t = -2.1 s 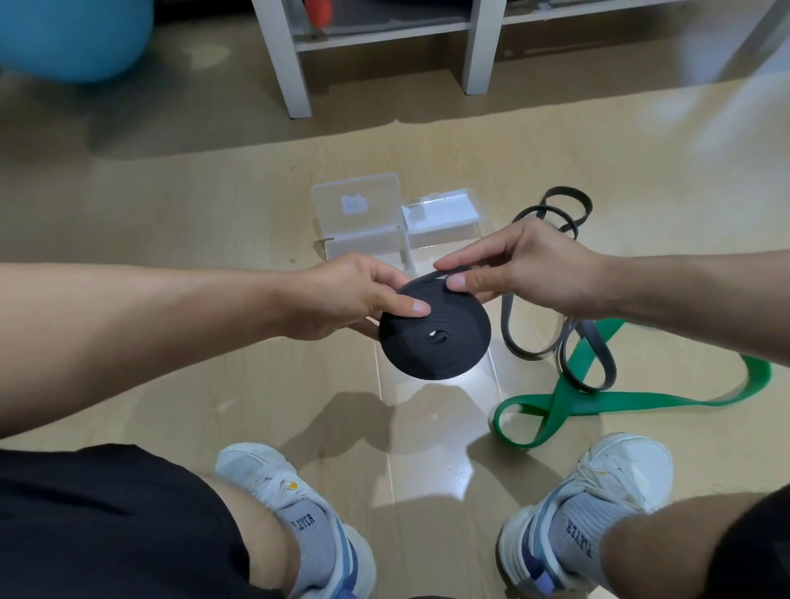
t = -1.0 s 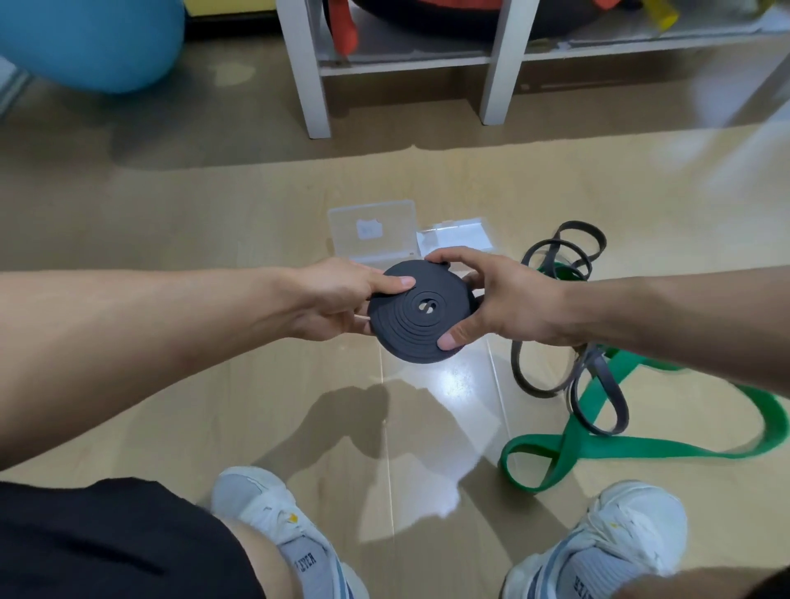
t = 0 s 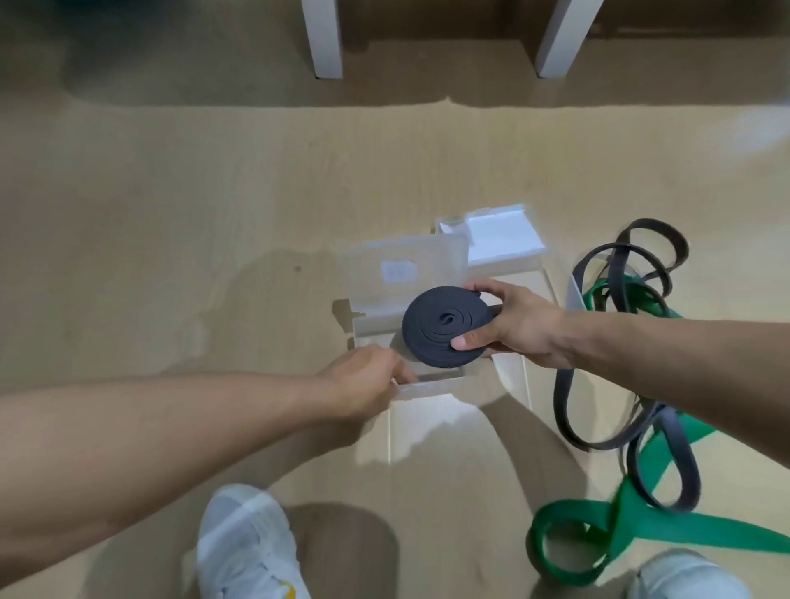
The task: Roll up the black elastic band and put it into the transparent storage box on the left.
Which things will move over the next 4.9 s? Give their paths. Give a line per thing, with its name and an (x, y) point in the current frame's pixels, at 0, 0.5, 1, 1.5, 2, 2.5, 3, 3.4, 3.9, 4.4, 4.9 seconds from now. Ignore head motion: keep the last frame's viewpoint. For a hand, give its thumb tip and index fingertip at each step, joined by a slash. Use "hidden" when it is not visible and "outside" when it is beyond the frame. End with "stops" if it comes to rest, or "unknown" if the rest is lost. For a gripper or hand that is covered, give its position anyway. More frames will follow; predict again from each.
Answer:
coiled black elastic band: (446, 326) (418, 362) (413, 366) (415, 370) (413, 365) stops
left hand: (390, 386)/(419, 392) (416, 354)/(409, 337) (430, 415)/(414, 352) (414, 402)/(403, 367) (407, 396)/(402, 351) (395, 382)/(403, 349) (387, 378)/(403, 355) (389, 374)/(408, 358) (391, 392)/(395, 391) (384, 379)/(392, 387) (378, 376)/(387, 390)
right hand: (455, 352)/(455, 297) (432, 387)/(426, 329) (415, 374)/(415, 341) (413, 371)/(415, 342) (411, 388)/(421, 354) (423, 382)/(431, 380) (429, 382)/(433, 380) (441, 364)/(437, 377) (449, 381)/(439, 391) (450, 375)/(446, 388) (446, 367)/(436, 384)

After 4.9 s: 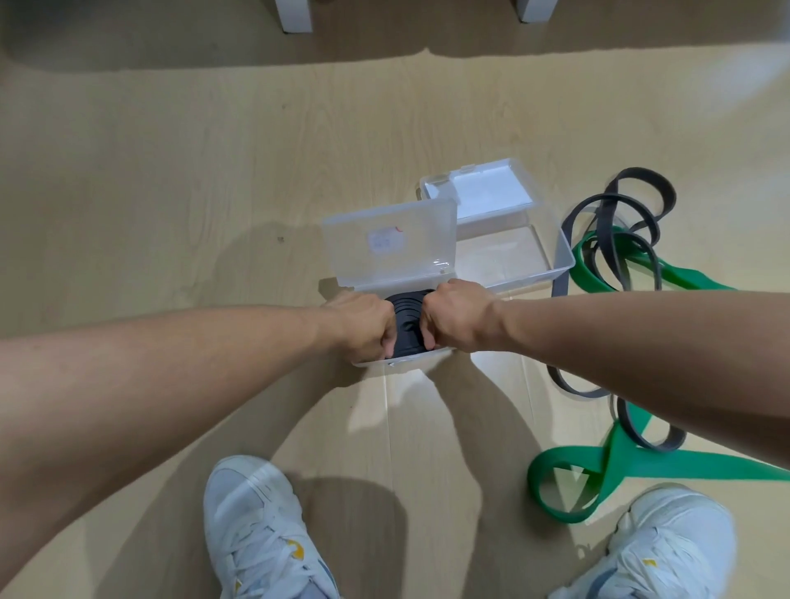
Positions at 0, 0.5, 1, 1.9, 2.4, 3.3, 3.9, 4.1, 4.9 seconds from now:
coiled black elastic band: (407, 324) (410, 315) (398, 248) (387, 259) stops
transparent box with small sticker on lid: (394, 282) (396, 277) (382, 211) (384, 224) stops
transparent box with white paper in lid: (496, 227) (496, 227) (496, 227) (496, 224) (552, 299) stops
long dark gray elastic band: (620, 282) (620, 282) (620, 282) (656, 298) outside outside (646, 498) (784, 576) outside
left hand: (371, 341)/(381, 355) (400, 345)/(401, 350) (373, 261)/(378, 265) (507, 293)/(502, 272) (766, 258)/(740, 212) (462, 416)/(358, 410) (356, 365)/(269, 376) (427, 406)/(370, 374) (408, 433)/(387, 413)
right hand: (439, 328)/(430, 346) (464, 316)/(454, 326) (487, 316)/(485, 318) (651, 294)/(639, 293) outside (635, 448)/(652, 402) outside outside (657, 243)/(781, 313)

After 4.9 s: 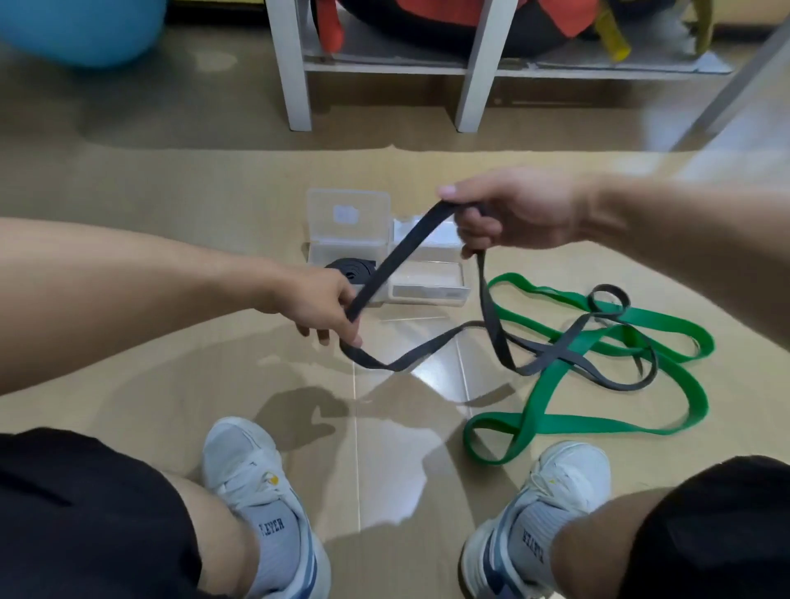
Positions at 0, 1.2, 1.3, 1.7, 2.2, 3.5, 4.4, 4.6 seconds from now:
long dark gray elastic band: (488, 309) (467, 339) (466, 338) (459, 340) (447, 340) (454, 323) (474, 334) (473, 336)
left hand: (362, 342)/(350, 333) (414, 259)/(397, 271) (417, 252)/(408, 273) (421, 254)/(400, 271) (413, 263)/(402, 276) (400, 240)/(410, 249) (433, 260)/(422, 267) (432, 265)/(420, 274)
right hand: (438, 199)/(479, 222) (407, 294)/(421, 286) (408, 287)/(420, 282) (404, 299)/(404, 279) (404, 285)/(408, 272) (415, 258)/(408, 234) (413, 269)/(403, 250) (414, 273)/(400, 250)

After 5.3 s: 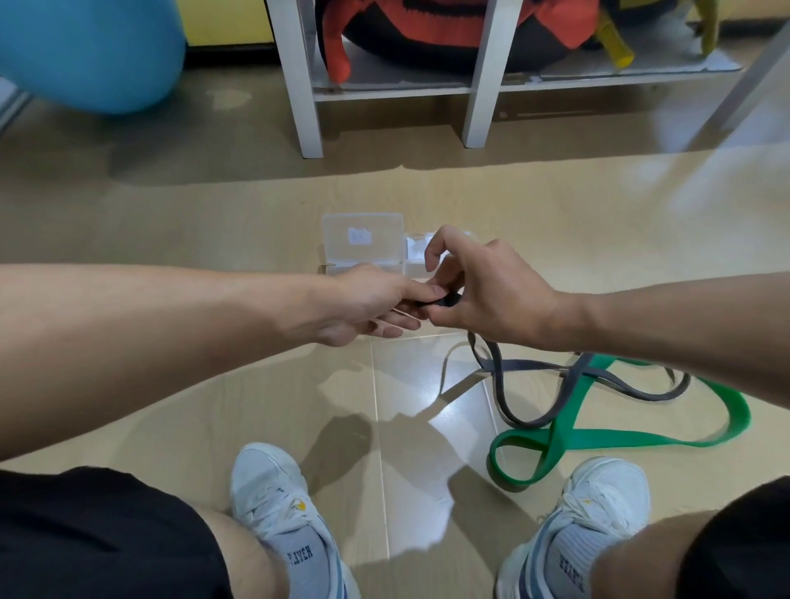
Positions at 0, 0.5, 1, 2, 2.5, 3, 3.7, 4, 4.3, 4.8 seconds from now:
long dark gray elastic band: (494, 358) (491, 358) (496, 350) (502, 353) (502, 359) (509, 341) (511, 345) (510, 346) (535, 337) (501, 350)
left hand: (447, 294)/(437, 303) (448, 303)/(433, 313) (449, 287)/(449, 301) (440, 283)/(452, 291) (455, 295)/(452, 307) (435, 262)/(446, 284) (450, 284)/(445, 294) (432, 309)/(426, 312) (430, 305)/(421, 299) (434, 283)/(428, 275)
right hand: (424, 308)/(437, 268) (428, 312)/(429, 269) (431, 293)/(460, 255) (423, 303)/(434, 261) (434, 303)/(435, 258) (426, 293)/(428, 265) (437, 295)/(438, 297) (442, 316)/(437, 310) (448, 300)/(443, 299) (432, 287)/(423, 280)

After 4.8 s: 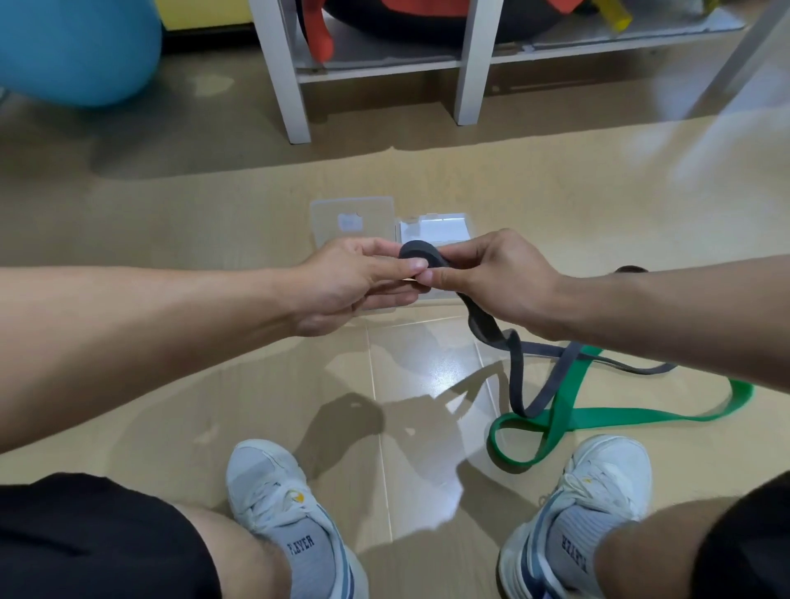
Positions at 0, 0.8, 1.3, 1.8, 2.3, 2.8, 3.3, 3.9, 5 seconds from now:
long dark gray elastic band: (494, 333) (513, 348) (507, 339) (474, 314) (472, 323) (467, 315) (472, 329) (468, 317) (459, 313)
left hand: (422, 268)/(417, 259) (453, 279)/(424, 289) (425, 262)/(439, 277) (422, 258)/(444, 277) (441, 270)/(439, 284) (438, 265)/(446, 279) (447, 273)/(445, 293) (439, 266)/(446, 277) (430, 254)/(443, 275)
right hand: (420, 272)/(411, 265) (419, 286)/(427, 281) (410, 300)/(402, 249) (413, 290)/(435, 272) (417, 289)/(425, 273) (417, 287)/(427, 267) (413, 295)/(404, 264) (415, 293)/(427, 266) (402, 291)/(419, 249)

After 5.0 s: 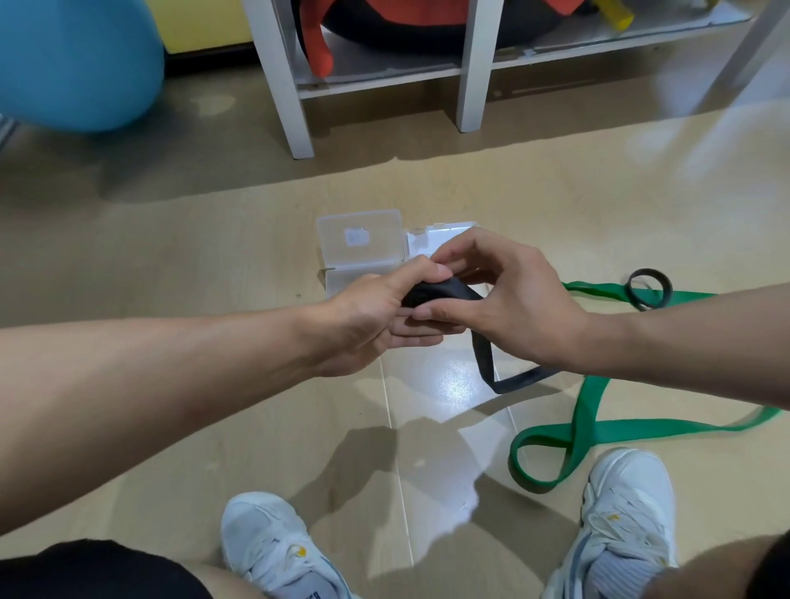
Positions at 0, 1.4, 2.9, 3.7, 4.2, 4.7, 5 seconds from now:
long dark gray elastic band: (479, 336) (486, 364) (475, 331) (478, 341) (444, 336) (438, 320) (444, 341)
left hand: (445, 274)/(459, 296) (467, 308)/(453, 324) (433, 276)/(437, 316) (434, 284)/(448, 323) (434, 356)/(431, 335) (428, 346)/(419, 317) (441, 337)/(433, 328)
right hand: (418, 315)/(433, 270) (428, 322)/(444, 309) (415, 318)/(418, 289) (426, 326)/(442, 304) (435, 353)/(445, 329) (440, 336)/(454, 302) (445, 355)/(455, 318)

